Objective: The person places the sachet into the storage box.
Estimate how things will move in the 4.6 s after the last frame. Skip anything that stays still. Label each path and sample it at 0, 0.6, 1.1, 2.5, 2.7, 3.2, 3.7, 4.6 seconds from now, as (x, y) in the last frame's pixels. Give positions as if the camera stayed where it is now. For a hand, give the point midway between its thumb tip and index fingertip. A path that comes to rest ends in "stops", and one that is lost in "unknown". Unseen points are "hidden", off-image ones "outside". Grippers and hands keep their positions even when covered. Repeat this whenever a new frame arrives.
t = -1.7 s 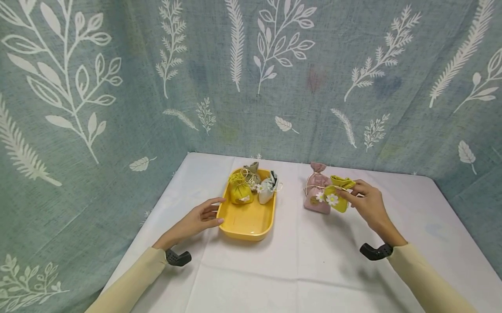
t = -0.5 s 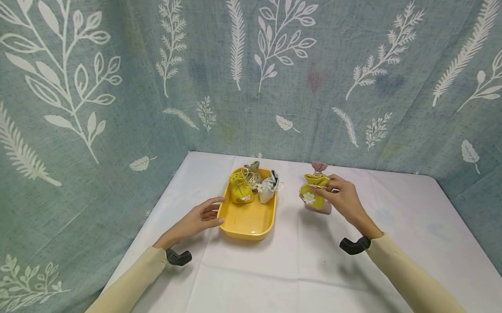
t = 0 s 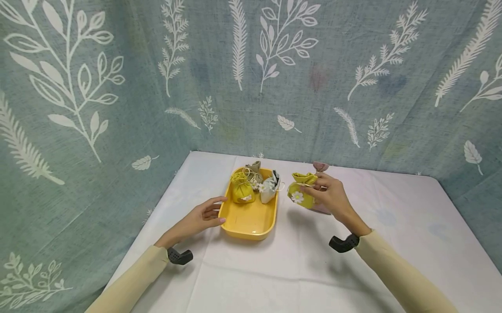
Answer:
yellow sachet with white flower: (302, 191) (288, 190) (276, 192) (241, 205) stops
right hand: (298, 192) (285, 191) (270, 192) (239, 205) (234, 199) (246, 193) (277, 190) (317, 192)

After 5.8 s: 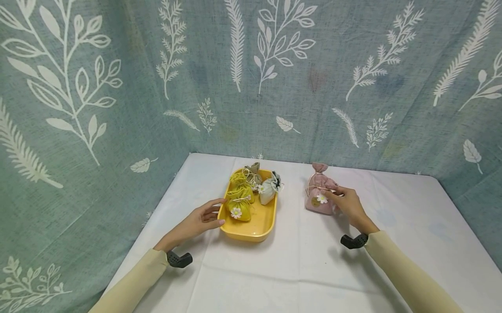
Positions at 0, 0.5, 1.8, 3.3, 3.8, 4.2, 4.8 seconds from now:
pink sachet with white flower: (319, 197) (320, 199) (313, 197) (284, 194) (273, 194) (266, 195) (262, 193)
right hand: (314, 189) (314, 195) (307, 194) (278, 192) (267, 193) (261, 195) (254, 192)

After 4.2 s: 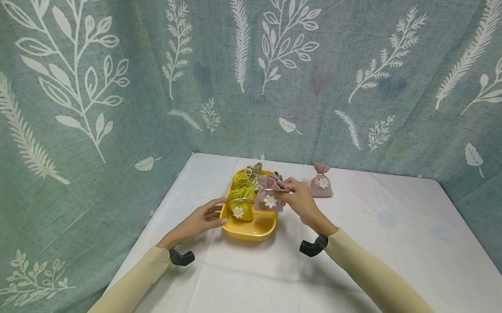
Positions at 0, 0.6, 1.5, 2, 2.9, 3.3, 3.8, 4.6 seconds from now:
right hand: (263, 195) (257, 192) (270, 190) (301, 179) (315, 172) (311, 174) (311, 179) (317, 178)

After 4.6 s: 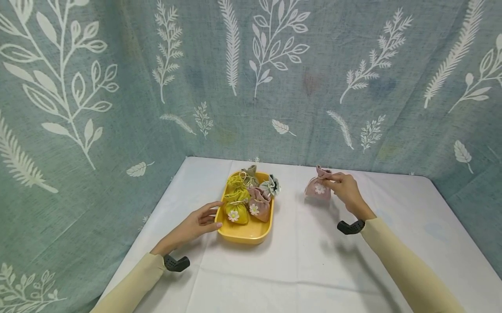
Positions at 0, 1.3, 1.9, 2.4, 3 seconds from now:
pink sachet with white flower: (318, 186) (304, 190) (291, 195) (277, 200) (258, 209)
right hand: (311, 179) (295, 183) (281, 190) (267, 195) (249, 204)

